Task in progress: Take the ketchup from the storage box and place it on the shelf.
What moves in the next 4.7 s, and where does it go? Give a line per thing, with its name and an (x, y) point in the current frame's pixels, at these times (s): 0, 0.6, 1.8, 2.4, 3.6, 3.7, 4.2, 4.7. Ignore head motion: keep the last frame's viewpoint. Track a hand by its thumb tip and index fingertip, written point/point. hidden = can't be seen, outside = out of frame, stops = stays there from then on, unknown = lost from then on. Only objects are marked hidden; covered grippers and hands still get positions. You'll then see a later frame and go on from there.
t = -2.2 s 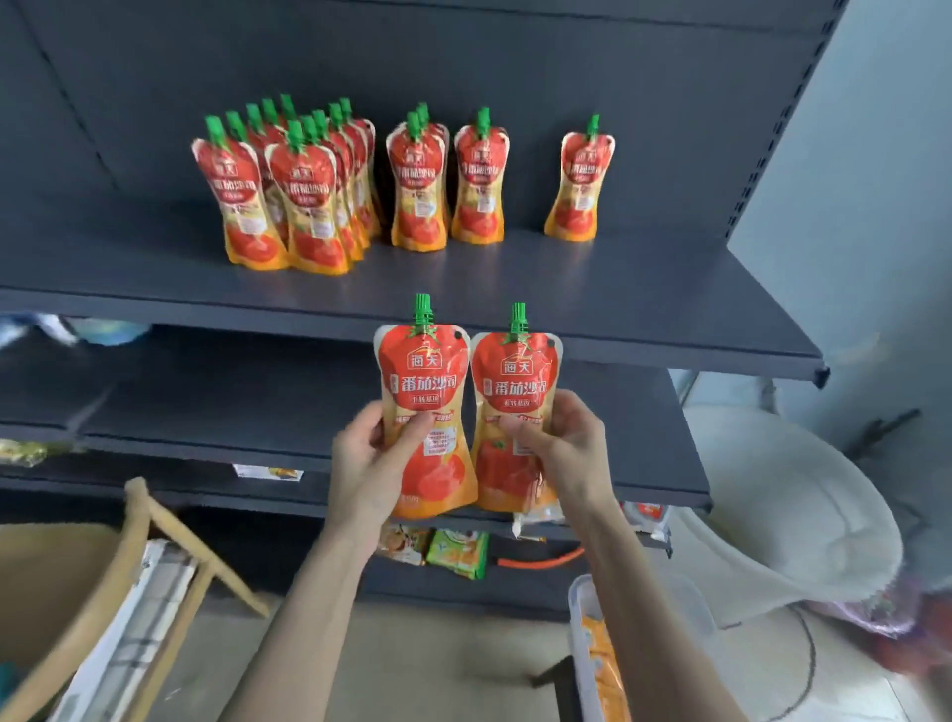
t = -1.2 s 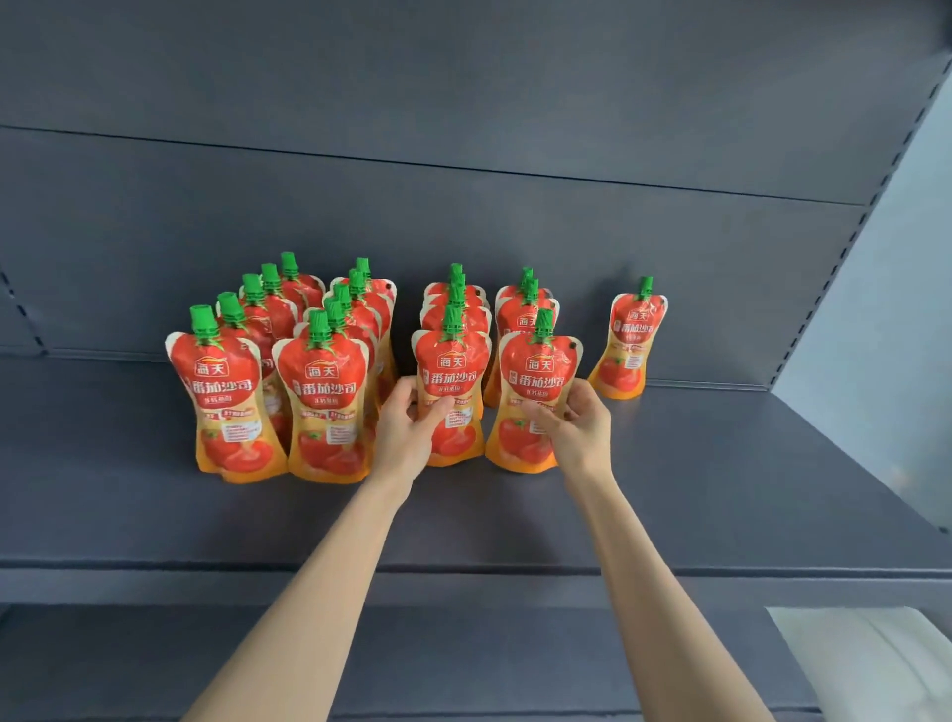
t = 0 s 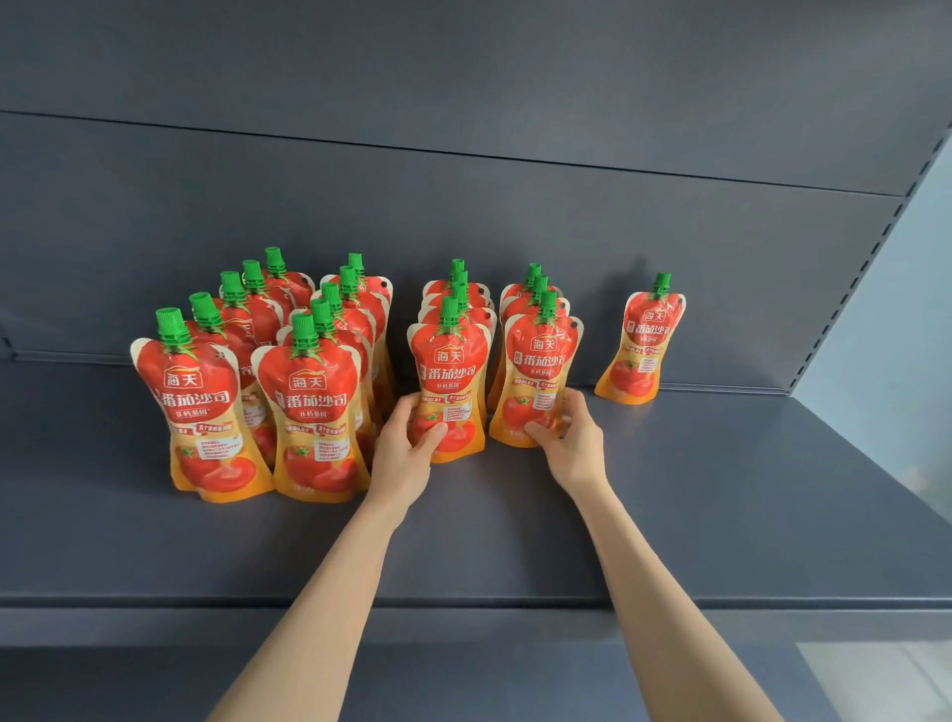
left hand: (446, 417)/(430, 391) (449, 429)/(415, 388) outside outside outside outside outside outside
right hand: (530, 419)/(550, 392) (525, 423)/(556, 393) outside outside outside outside outside outside

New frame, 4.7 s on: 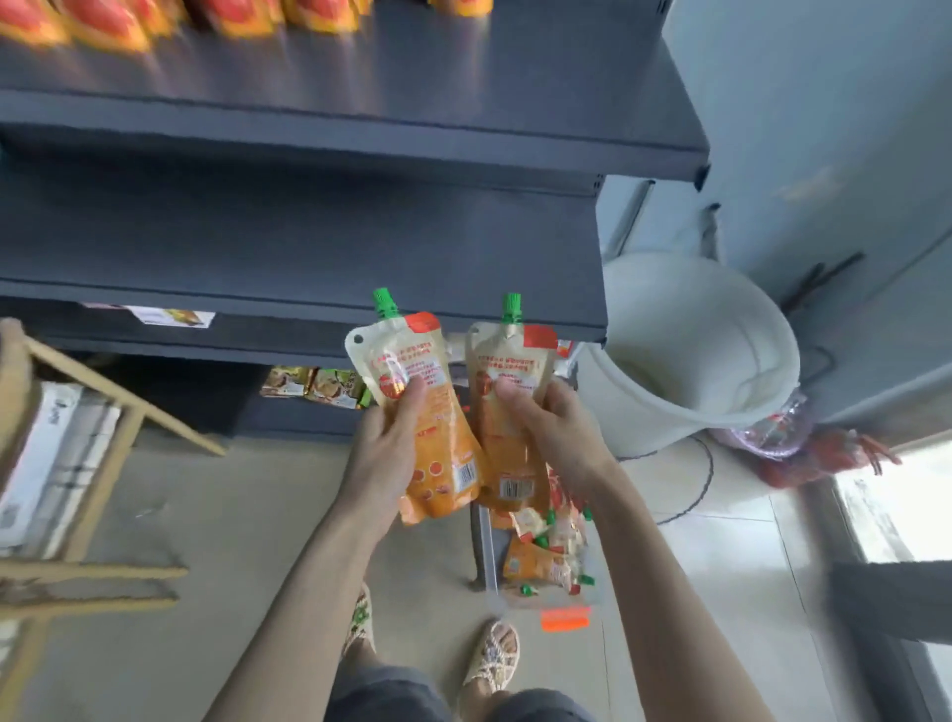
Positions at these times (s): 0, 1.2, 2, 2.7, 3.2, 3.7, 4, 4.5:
red ketchup pouch with green cap: (419, 417) (80, 19) outside outside stops
red ketchup pouch with green cap: (510, 414) (156, 23) outside outside outside outside outside outside
left hand: (424, 376)/(427, 390) outside outside outside outside outside (184, 19)/outside (272, 257)/(278, 242)
right hand: (503, 380)/(495, 381) outside/(190, 10) outside (287, 6)/outside (293, 1)/outside (298, 6)/outside (294, 5)/outside (362, 269)/(367, 260)

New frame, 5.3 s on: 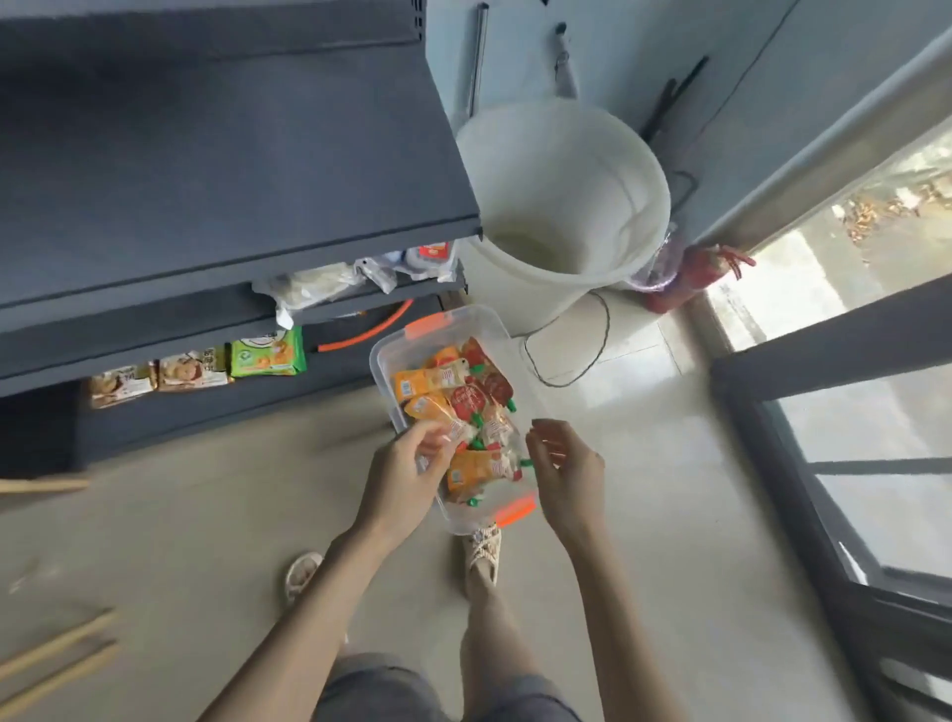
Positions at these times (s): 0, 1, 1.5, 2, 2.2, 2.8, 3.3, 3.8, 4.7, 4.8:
red ketchup pouch with green cap: (479, 467) (479, 460) (474, 459) (472, 432) (467, 421) (477, 404) (489, 400) (489, 408) (98, 364) outside
red ketchup pouch with green cap: (431, 380) (431, 380) (431, 380) (431, 380) (431, 380) (431, 380) (441, 375) (456, 407) outside outside
left hand: (452, 442)/(453, 432) (468, 449)/(446, 459) (467, 446)/(459, 452) (462, 434)/(446, 423) (460, 434)/(448, 423) (447, 400)/(446, 400) (449, 378)/(433, 364) (453, 392)/(464, 395) outside outside
right hand: (533, 433)/(529, 424) (486, 447)/(489, 441) (483, 450)/(484, 447) (485, 425)/(498, 429) (482, 414)/(504, 415) (478, 392)/(475, 391) (495, 385)/(483, 387) (482, 384)/(472, 392) (69, 342)/(106, 322) outside

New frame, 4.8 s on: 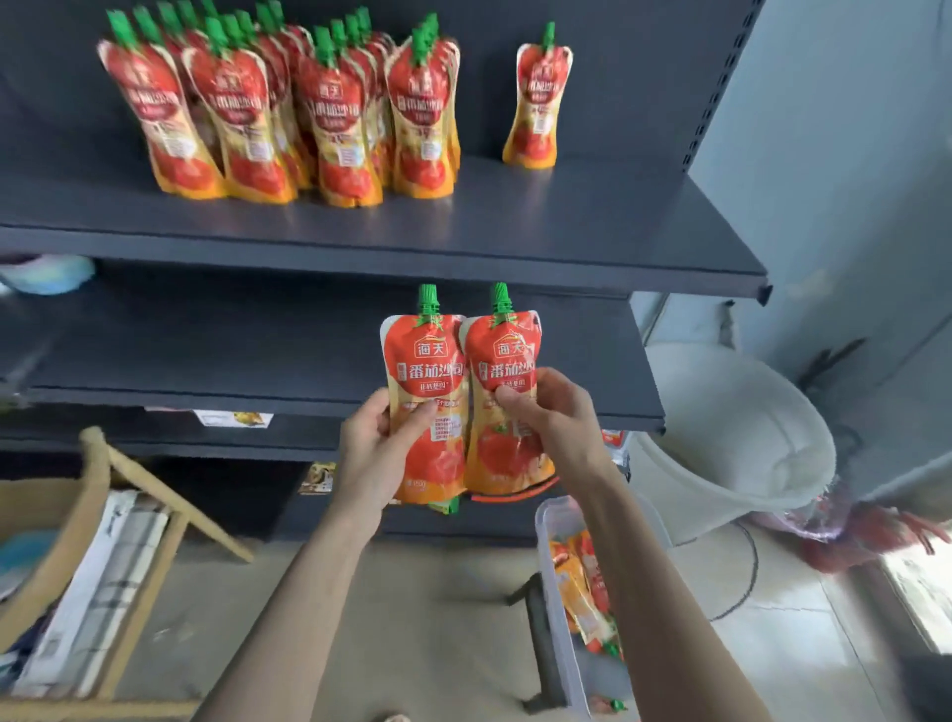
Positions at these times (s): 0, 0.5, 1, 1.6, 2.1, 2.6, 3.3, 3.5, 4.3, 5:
red ketchup pouch with green cap: (506, 402) (450, 220) (473, 121) (478, 130) (479, 131) (537, 132) (583, 99) (579, 99) (558, 95) (559, 97)
red ketchup pouch with green cap: (427, 405) (389, 239) (416, 144) (421, 152) (420, 150) (413, 153) stops
red ketchup pouch with green cap: (537, 104) (537, 104) (537, 104) (537, 104) (537, 104) (537, 104) (537, 105) (518, 106) (500, 103) (500, 100)
left hand: (434, 399)/(427, 387) (393, 231)/(381, 220) (416, 140)/(407, 125) (419, 176)/(406, 156) (418, 177)/(398, 146) (468, 158)/(466, 149) (545, 122)/(525, 121) (522, 122)/(508, 121) (502, 122)/(489, 120) (501, 123)/(482, 118)
right hand: (495, 391)/(502, 386) (461, 225)/(473, 227) (478, 141)/(486, 133) (477, 180)/(490, 163) (480, 181)/(496, 167) (533, 178)/(548, 169) (573, 143)/(584, 132) (568, 141)/(579, 132) (552, 136)/(568, 125) (550, 139)/(567, 125)

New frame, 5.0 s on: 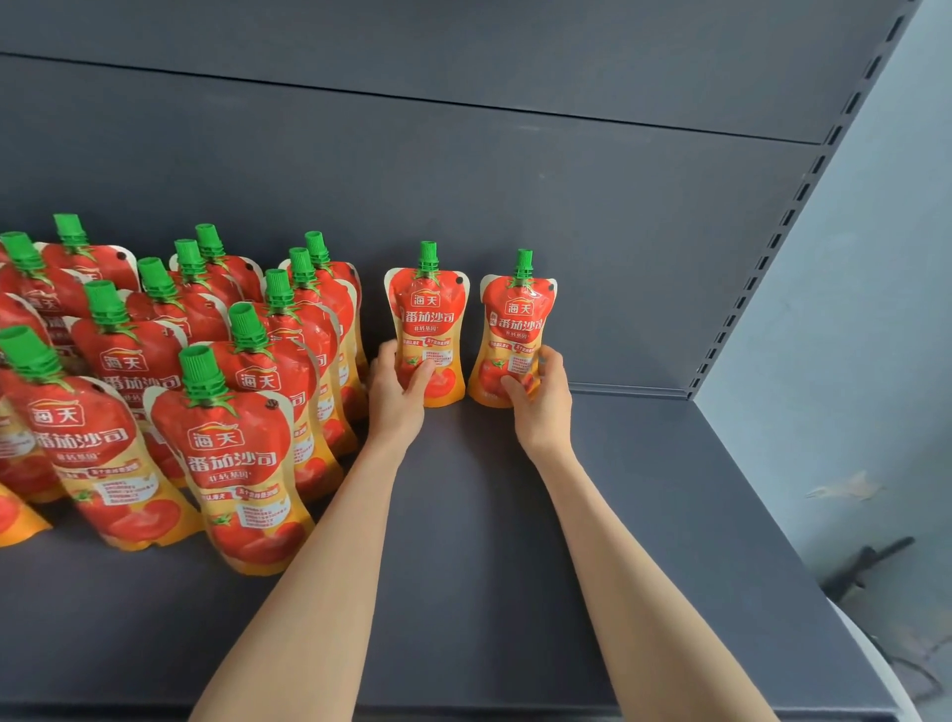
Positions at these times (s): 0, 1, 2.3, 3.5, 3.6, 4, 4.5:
red ketchup pouch with green cap: (512, 338) (515, 303) stops
red ketchup pouch with green cap: (427, 333) (436, 298) stops
left hand: (432, 355)/(408, 340) outside outside outside outside outside outside
right hand: (505, 373)/(530, 349) outside outside outside outside outside outside

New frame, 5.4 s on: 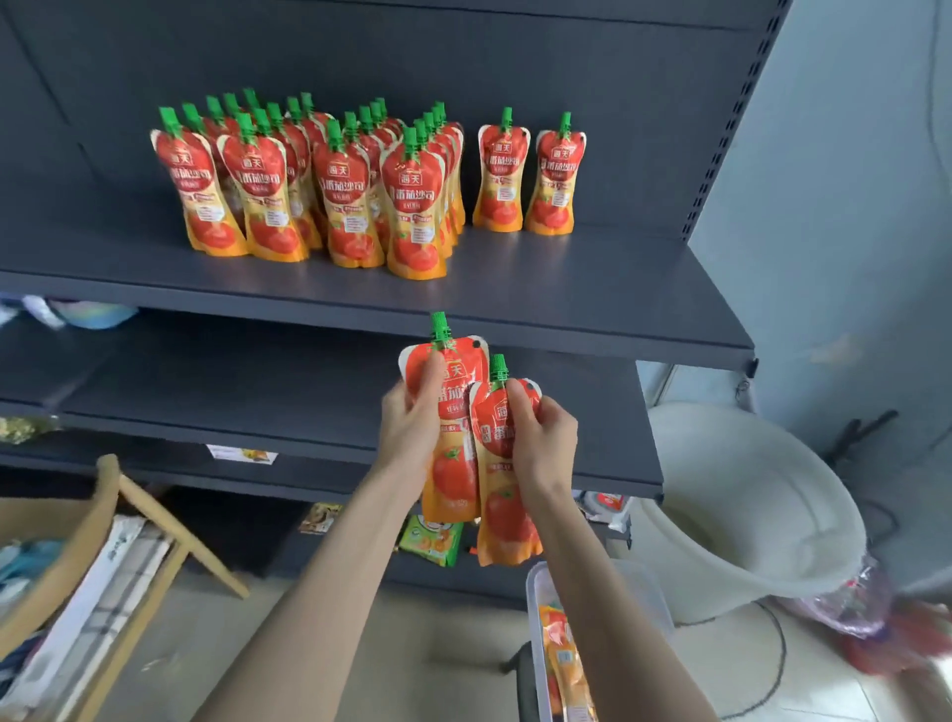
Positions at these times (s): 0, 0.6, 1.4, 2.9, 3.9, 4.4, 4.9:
red ketchup pouch with green cap: (448, 427) (434, 273) (505, 182) (500, 182) (502, 173) (510, 169) hidden
red ketchup pouch with green cap: (506, 469) (491, 306) (551, 177) (553, 185) (554, 175) (560, 172) hidden
left hand: (448, 349)/(459, 374) (485, 287)/(471, 267) (513, 185)/(504, 179) (501, 209)/(481, 187) (503, 219)/(480, 195) (543, 331)/(546, 315) (580, 587)/(584, 575)
right hand: (512, 377)/(520, 425) (509, 233)/(497, 262) (547, 181)/(553, 178) (548, 219)/(566, 203) (554, 223)/(573, 213) (601, 336)/(596, 330) (640, 593)/(632, 589)

